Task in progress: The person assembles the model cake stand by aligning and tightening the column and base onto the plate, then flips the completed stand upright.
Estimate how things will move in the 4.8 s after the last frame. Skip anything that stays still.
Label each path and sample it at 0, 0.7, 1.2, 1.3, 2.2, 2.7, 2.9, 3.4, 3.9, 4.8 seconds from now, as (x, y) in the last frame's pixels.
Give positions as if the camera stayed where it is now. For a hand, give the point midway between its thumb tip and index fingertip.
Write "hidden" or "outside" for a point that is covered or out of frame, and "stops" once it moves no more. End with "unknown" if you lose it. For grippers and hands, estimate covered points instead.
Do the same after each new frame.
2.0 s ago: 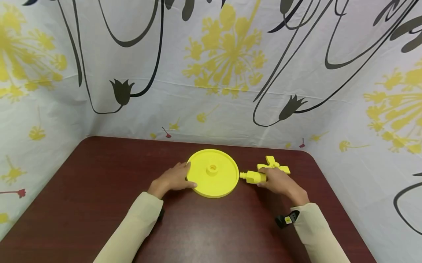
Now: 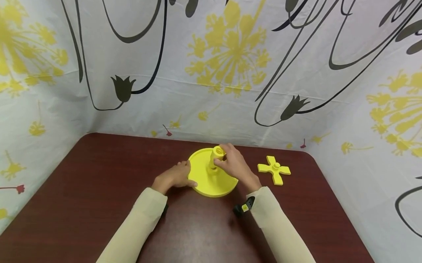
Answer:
right hand: (219, 154) (219, 157) (217, 164) (216, 163) (219, 160) stops

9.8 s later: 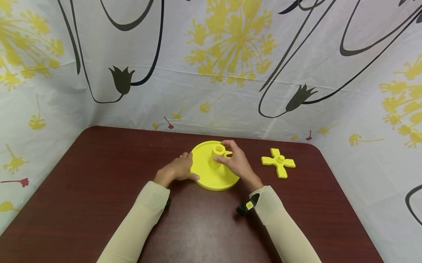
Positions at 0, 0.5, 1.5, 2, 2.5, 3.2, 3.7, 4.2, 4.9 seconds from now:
right hand: (222, 151) (223, 150) (222, 150) (223, 150) (220, 150) (221, 150) (261, 146) (293, 153) (288, 167)

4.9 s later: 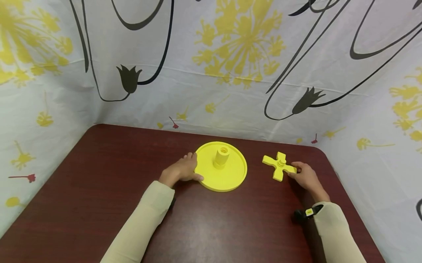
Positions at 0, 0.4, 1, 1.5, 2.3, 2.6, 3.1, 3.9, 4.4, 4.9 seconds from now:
yellow cross-shaped base: (280, 165) (277, 163) (269, 154) (257, 152) (243, 149) (238, 149) (235, 148) (227, 145) stops
right hand: (293, 169) (290, 167) (283, 156) (268, 147) (251, 142) (245, 142) (237, 141) (227, 145) (224, 148) (241, 148)

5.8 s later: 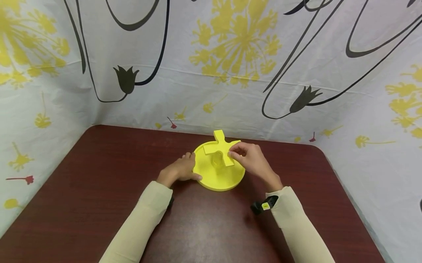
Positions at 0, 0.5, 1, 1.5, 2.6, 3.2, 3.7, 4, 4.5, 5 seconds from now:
right hand: (233, 152) (238, 145) (238, 147) (234, 154) (241, 142) (239, 146) (237, 151) (234, 155) (239, 144) (238, 141)

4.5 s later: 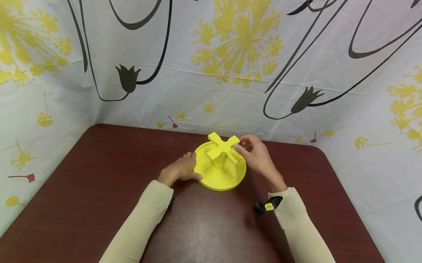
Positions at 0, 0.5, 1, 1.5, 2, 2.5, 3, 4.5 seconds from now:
right hand: (240, 145) (239, 141) (239, 145) (239, 153) (237, 160) (235, 157) (238, 144) (238, 158)

